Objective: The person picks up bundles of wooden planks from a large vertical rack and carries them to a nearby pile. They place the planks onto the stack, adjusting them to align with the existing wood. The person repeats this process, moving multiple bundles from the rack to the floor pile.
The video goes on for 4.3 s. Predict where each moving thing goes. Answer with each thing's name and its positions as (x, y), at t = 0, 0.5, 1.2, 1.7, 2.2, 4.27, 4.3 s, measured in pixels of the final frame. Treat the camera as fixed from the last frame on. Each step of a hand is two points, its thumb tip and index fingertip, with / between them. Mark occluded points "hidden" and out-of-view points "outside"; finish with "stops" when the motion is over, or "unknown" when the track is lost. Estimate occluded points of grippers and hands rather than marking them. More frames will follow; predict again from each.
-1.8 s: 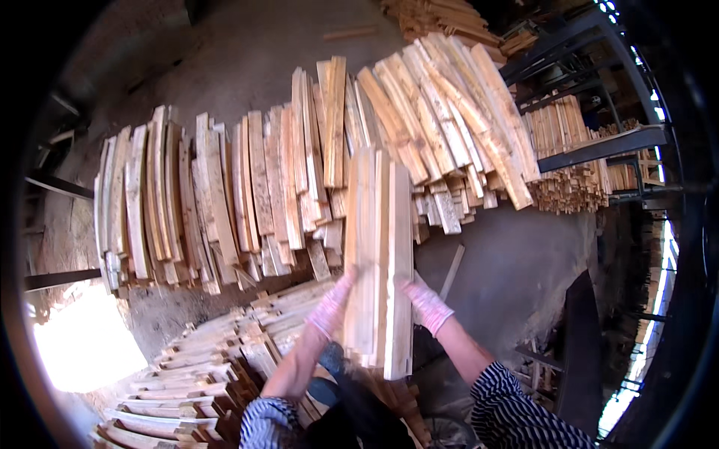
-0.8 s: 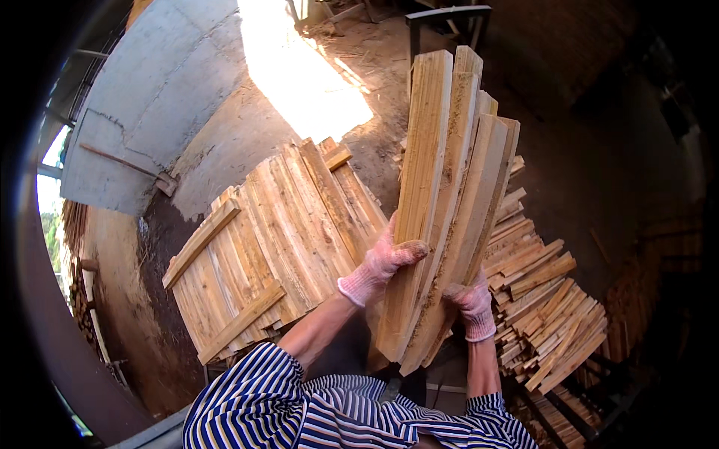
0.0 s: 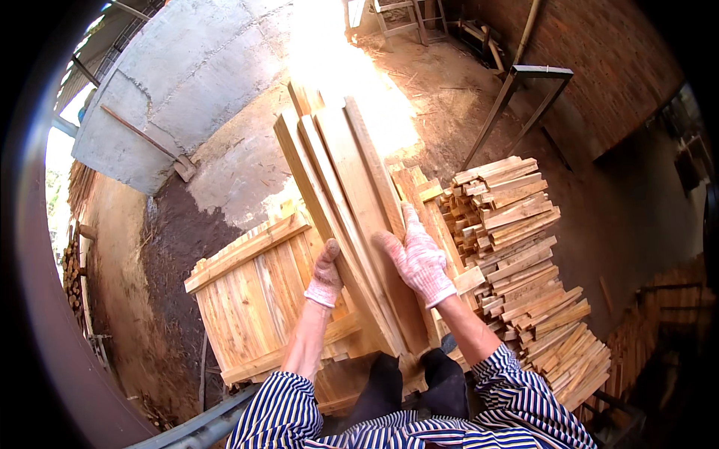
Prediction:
bundle of wooden planks: (357, 230) (365, 264) (354, 273) (356, 271) (351, 289) (286, 335) (286, 336)
left hand: (328, 244)/(348, 237) (348, 266)/(360, 263) (322, 272)/(349, 263) (324, 269)/(357, 261) (322, 291)/(348, 280) (250, 335)/(276, 316) (249, 334)/(275, 316)
right hand: (376, 238)/(410, 207) (382, 284)/(399, 240) (369, 279)/(388, 248) (449, 242)/(455, 218) (388, 269)/(404, 240) (276, 312)/(299, 289) (276, 312)/(297, 289)

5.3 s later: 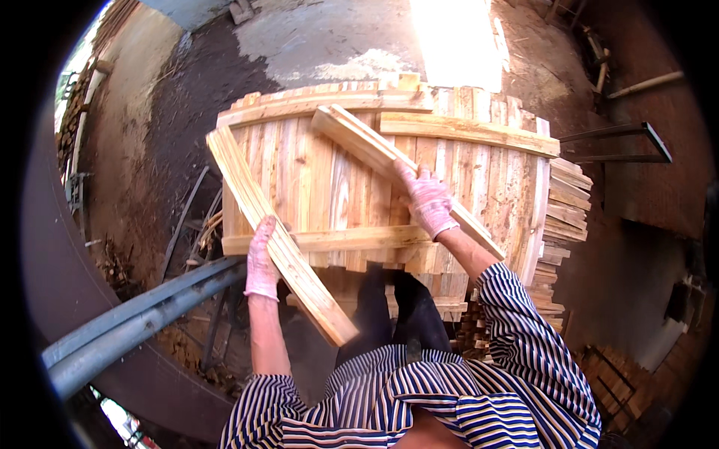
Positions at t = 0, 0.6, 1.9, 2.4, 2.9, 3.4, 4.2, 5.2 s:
reddish wooden plank: (407, 180) (510, 229) (482, 275) (459, 284) (460, 257) (448, 250) (473, 238) (473, 238)
thin orange plank: hidden (317, 221) (309, 164) (309, 164) (309, 164) (309, 164) (331, 180) (474, 281)
pale yellow plank: (275, 238) (323, 240) (311, 239) (326, 231) (335, 221) (332, 216) (342, 237) hidden
left hand: (267, 218)/(279, 217) (337, 239)/(323, 199) (317, 243)/(326, 222) (301, 248)/(309, 221) (297, 232)/(305, 201) (291, 230)/(299, 200) (312, 205)/(323, 174) (531, 217)/(535, 209)
right hand: (409, 196)/(408, 157) (502, 251)/(516, 220) (475, 305)/(493, 275) (477, 305)/(472, 274) (468, 262)/(456, 244) (455, 255)/(441, 237) (344, 253)/(377, 227) (491, 275)/(497, 279)

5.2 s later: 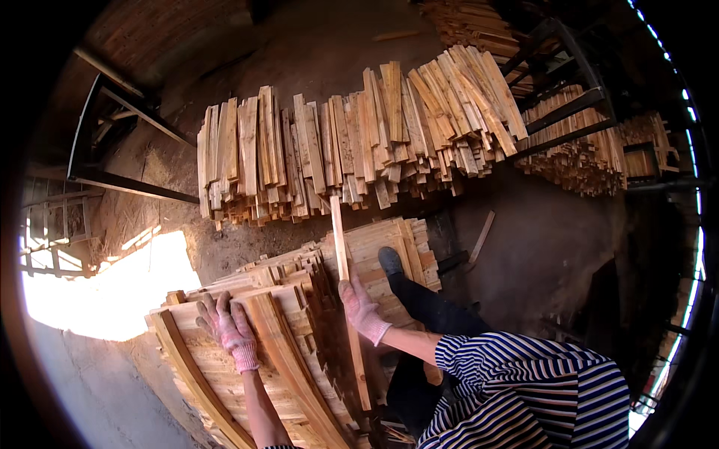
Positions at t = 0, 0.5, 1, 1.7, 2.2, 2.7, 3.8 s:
bundle of wooden planks: (384, 116) (384, 116) (384, 116) (384, 116) (384, 116) (382, 118) (372, 129)
thin orange plank: (348, 303) (366, 211) (475, 172) (485, 122) (482, 121) (490, 108) (468, 99)
left hand: (235, 304)/(226, 296) (231, 317)/(219, 308) (245, 212)/(240, 205) (370, 212)/(364, 214) (407, 139)/(382, 121) (375, 131)/(373, 128) (366, 137)/(365, 137)
right hand: (331, 290)/(336, 268) (358, 203)/(357, 200) (476, 199)/(487, 191) (492, 144)/(502, 128) (490, 138)/(501, 119) (493, 132)/(504, 116) (380, 143)/(398, 138)

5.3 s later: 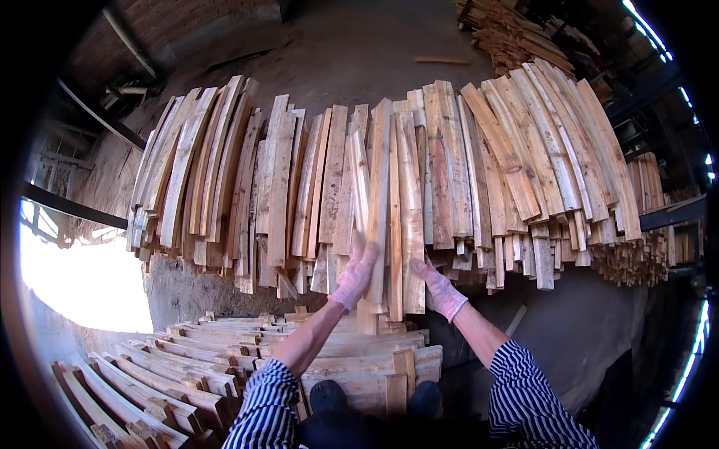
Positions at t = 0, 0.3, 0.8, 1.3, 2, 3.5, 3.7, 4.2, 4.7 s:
bundle of wooden planks: (388, 208) (384, 217) (384, 221) (390, 235) (389, 235) outside hidden hidden hidden
left hand: (388, 248)/(361, 230) (369, 240)/(355, 239) (383, 239)/(353, 249) (372, 255)/(378, 260) (371, 244)/(375, 250) outside unknown
right hand: (415, 262)/(408, 255) (416, 246)/(404, 242) (426, 244)/(408, 246) (429, 261)/(413, 262) (415, 246)/(401, 248) outside unknown

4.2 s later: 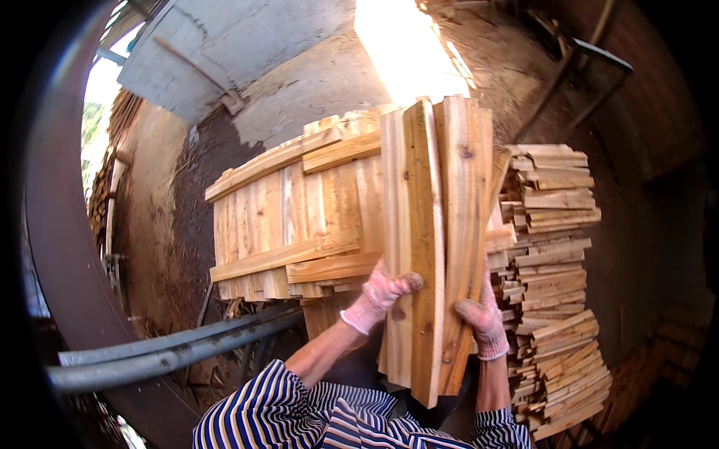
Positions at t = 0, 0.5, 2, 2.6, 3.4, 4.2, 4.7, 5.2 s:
bundle of wooden planks: (436, 247) (214, 218) (294, 237) stops
small bundle of wooden planks: hidden hidden hidden (574, 370) (567, 380) (567, 359) (564, 346) (557, 341)
left hand: (410, 282)/(407, 252) (207, 220)/(213, 212) (378, 229)/(372, 194) (492, 319)/(495, 308) (555, 379)/(549, 377) (551, 356)/(547, 354) (549, 339)/(545, 332) (547, 337)/(542, 336)
right hand: (457, 306)/(478, 252) (224, 230)/(256, 198) (354, 308)/(356, 307) (491, 383)/(487, 384) (553, 392)/(537, 395) (550, 351)/(551, 360) (541, 342)/(541, 360) (537, 339)/(532, 348)

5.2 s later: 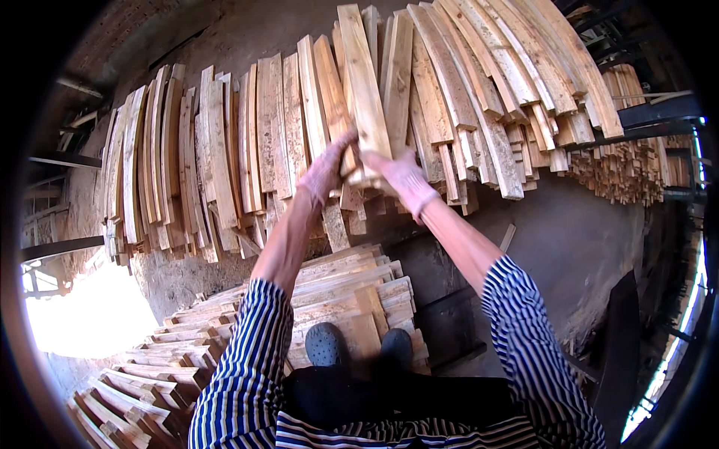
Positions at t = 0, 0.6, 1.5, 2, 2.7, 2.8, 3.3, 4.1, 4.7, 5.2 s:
small bundle of wooden planks: (362, 101) (377, 171) hidden hidden hidden hidden hidden hidden hidden hidden
bundle of long wooden planks: (556, 56) (556, 56) (556, 56) (556, 56) (556, 56) (556, 56) (556, 56) (556, 48) (524, 48) (508, 46)
left hand: (356, 130)/(362, 139) (387, 207)/(366, 198) unknown
right hand: (361, 159)/(394, 154) (408, 198)/(414, 189) unknown

